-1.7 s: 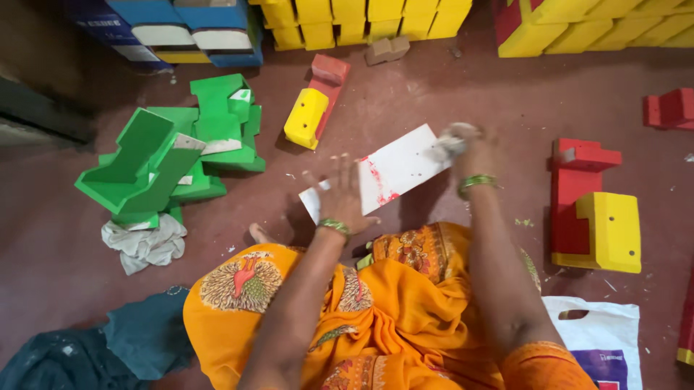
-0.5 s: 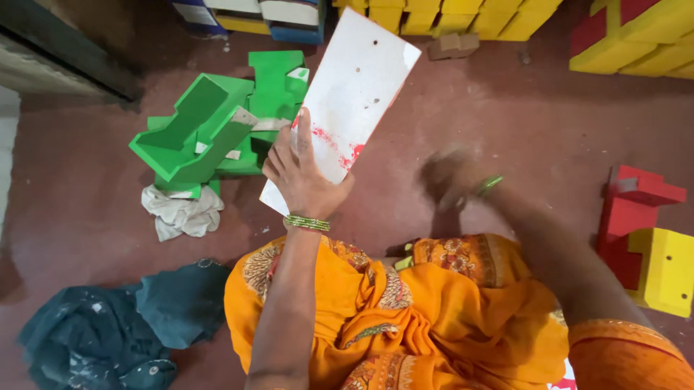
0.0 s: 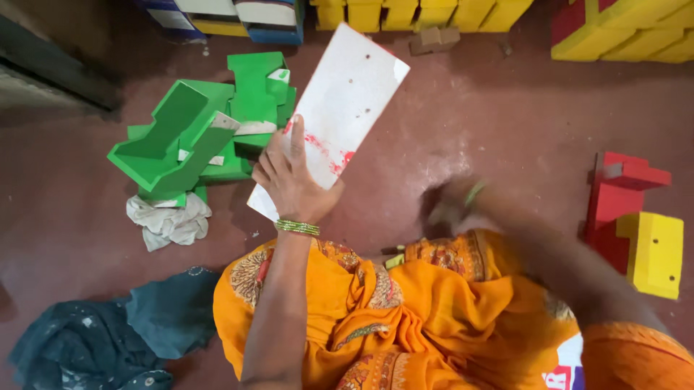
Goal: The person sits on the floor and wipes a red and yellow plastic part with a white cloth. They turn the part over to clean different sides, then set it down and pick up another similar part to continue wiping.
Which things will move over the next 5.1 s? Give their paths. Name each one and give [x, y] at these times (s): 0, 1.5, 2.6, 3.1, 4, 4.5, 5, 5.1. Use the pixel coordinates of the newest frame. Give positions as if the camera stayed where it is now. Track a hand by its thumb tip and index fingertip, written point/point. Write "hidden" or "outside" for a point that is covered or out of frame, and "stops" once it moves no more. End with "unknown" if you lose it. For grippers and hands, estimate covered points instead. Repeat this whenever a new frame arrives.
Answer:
red and yellow toy truck part with white underside: [331, 125] [356, 146] [361, 157] [366, 155] [361, 180] [393, 179] [384, 158] [384, 163]
crumpled white cloth: hidden [507, 151] [500, 128] [410, 169] [392, 180] [454, 134] [461, 146] [463, 148]
left hand: [335, 177]/[296, 118] [364, 192]/[324, 130] [371, 183]/[327, 142] [379, 179]/[336, 146] [372, 216]/[332, 138] [391, 218]/[366, 136] [385, 191]/[366, 114] [381, 198]/[362, 120]
right hand: [440, 210]/[445, 203] [510, 163]/[517, 162] [502, 137]/[505, 139] [412, 183]/[416, 158] [372, 229]/[367, 219] [445, 148]/[444, 137] [389, 189]/[384, 170] [421, 162]/[420, 149]

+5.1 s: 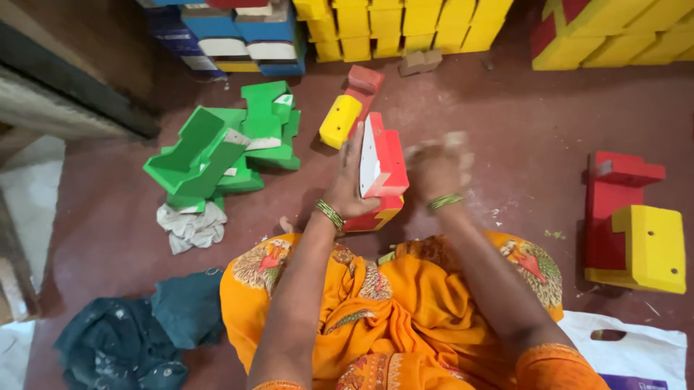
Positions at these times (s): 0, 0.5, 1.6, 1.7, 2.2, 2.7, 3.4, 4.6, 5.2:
red and yellow toy truck part with white underside: [378, 168] [374, 164] [369, 177] [367, 174] [380, 178] [383, 168] [372, 151] stops
crumpled white cloth: [457, 154] [419, 185] [414, 179] [410, 156] [430, 152] [422, 191] [404, 197] [424, 206] [421, 209]
left hand: [378, 201]/[356, 130] [378, 197]/[350, 128] [376, 211]/[341, 141] [371, 211]/[340, 139] [380, 215]/[353, 141] [360, 184]/[365, 150] [377, 186]/[361, 157] [382, 201]/[372, 165] [368, 175]/[371, 159]
right hand: [417, 169]/[417, 157] [394, 212]/[382, 195] [387, 208]/[378, 200] [395, 195]/[385, 184] [401, 184]/[398, 171] [416, 163]/[416, 138] [405, 174]/[410, 157] [421, 182]/[423, 165] [419, 183]/[419, 165]

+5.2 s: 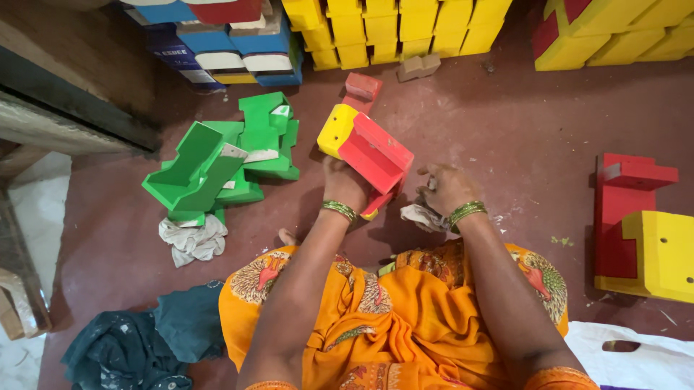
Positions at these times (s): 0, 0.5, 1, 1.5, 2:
red and yellow toy truck part with white underside: [375, 161] [378, 163] [381, 178] stops
crumpled white cloth: [424, 216] [432, 189] [424, 182] [346, 230] [410, 202]
left hand: [369, 182]/[372, 166] [361, 192]/[339, 171] [364, 196]/[334, 177] [361, 196]/[358, 143] [382, 186]/[370, 148]
right hand: [421, 189]/[420, 172] [445, 153]/[446, 145] [419, 183]/[419, 164] [361, 222]/[355, 208] [409, 201]/[420, 194]

